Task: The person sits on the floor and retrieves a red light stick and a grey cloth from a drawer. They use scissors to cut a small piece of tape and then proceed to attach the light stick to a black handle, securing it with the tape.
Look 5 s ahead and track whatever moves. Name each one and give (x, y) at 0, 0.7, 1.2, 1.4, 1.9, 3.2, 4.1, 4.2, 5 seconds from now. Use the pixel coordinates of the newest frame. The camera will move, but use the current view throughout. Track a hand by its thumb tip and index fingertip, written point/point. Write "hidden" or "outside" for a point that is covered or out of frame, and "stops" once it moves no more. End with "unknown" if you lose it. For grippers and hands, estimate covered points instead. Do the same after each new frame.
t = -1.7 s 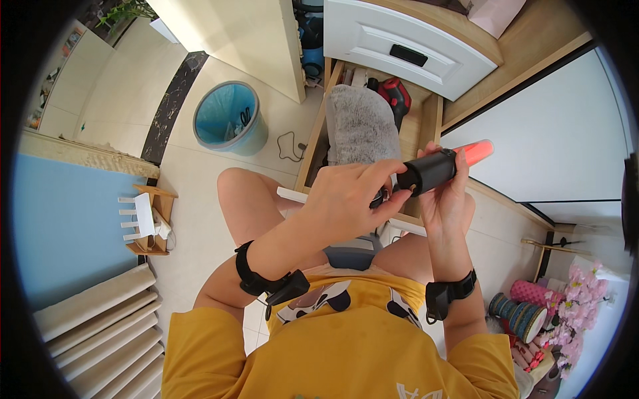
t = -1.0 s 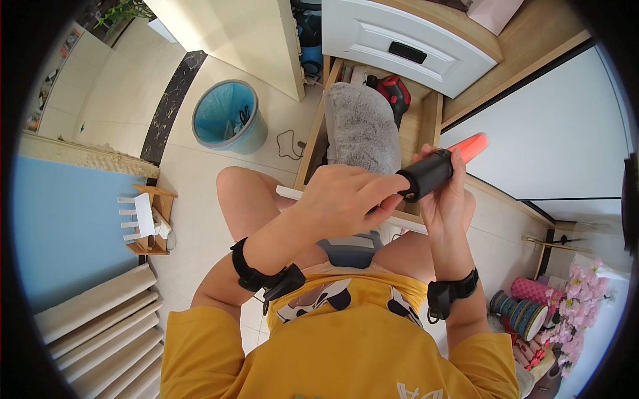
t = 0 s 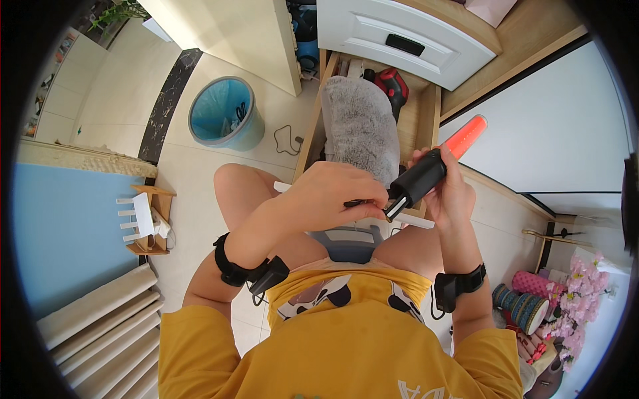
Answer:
red light stick with black handle: (439, 162) (455, 156) (449, 159) (449, 162) (458, 165) (429, 157) stops
black end cap with metal strip: (353, 203) (353, 213) (349, 216) (348, 216) (344, 219) (356, 189) (363, 169) (374, 172) (373, 187)
black battery holder: (396, 207) (399, 188) (388, 195) (390, 196) (398, 196) hidden hidden hidden hidden
left hand: (378, 216)/(376, 204) (380, 212)/(379, 183) (350, 209)/(368, 200) (352, 207)/(369, 200) (367, 212)/(375, 191) (363, 178)/(370, 158) (368, 182)/(363, 133) (377, 190)/(378, 136) (372, 207)/(380, 156)
right hand: (448, 146)/(433, 151) (472, 144)/(454, 140) (471, 145)/(451, 142) (474, 146)/(457, 142) (474, 147)/(465, 140) (452, 147)/(424, 141) (452, 151)/(432, 146) stops

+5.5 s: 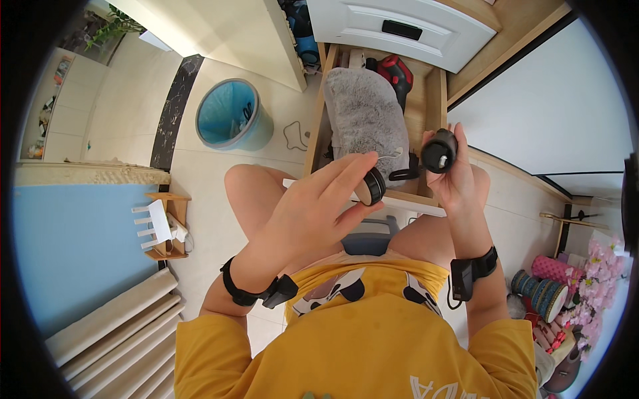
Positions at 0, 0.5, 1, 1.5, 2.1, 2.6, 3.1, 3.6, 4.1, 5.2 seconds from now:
red light stick with black handle: (441, 147) (451, 151) (446, 147) (443, 147) (432, 148) (432, 148) (427, 154) (428, 152) (422, 152) (428, 148)
black end cap with metal strip: (370, 187) (410, 194) (404, 189) (403, 188) (391, 179) (399, 182) (382, 173) (380, 177) (379, 182) (372, 170)
left hand: (370, 202)/(373, 156) (412, 225)/(410, 161) (412, 226)/(404, 165) (404, 221)/(406, 161) (394, 201)/(400, 150) (391, 197)/(406, 158) (385, 192)/(389, 151) (385, 198)/(384, 156) (380, 200)/(385, 161) (384, 193)/(372, 146)
right hand: (461, 127)/(443, 130) (462, 130)/(440, 125) (458, 128)/(451, 129) (459, 128)/(455, 130) (453, 128)/(435, 133) (452, 126)/(425, 135) (443, 131)/(419, 143) (443, 130)/(418, 141) (440, 128)/(416, 139) (451, 125)/(425, 134)

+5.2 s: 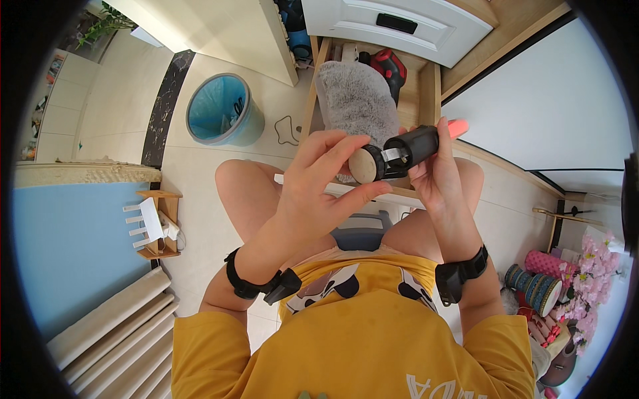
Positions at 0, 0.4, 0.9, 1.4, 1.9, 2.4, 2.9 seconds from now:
red light stick with black handle: (423, 142) (434, 139) (457, 134) (468, 141) (468, 141) (475, 158) (485, 136)
black end cap with metal strip: (366, 164) (332, 146) (349, 158) (345, 162) (348, 162) (347, 175) (325, 176)
left hand: (379, 187)/(366, 139) (343, 155)/(343, 124) (367, 147)/(386, 157) (364, 156)/(375, 160) (365, 167)/(376, 162) (370, 184)/(376, 172) (355, 189)/(351, 179)
right hand: (446, 120)/(420, 128) (454, 119)/(429, 125) (427, 140)/(436, 119) (424, 156)/(445, 129) (449, 157)/(455, 120) (448, 182)/(462, 128) (492, 122)/(482, 110)

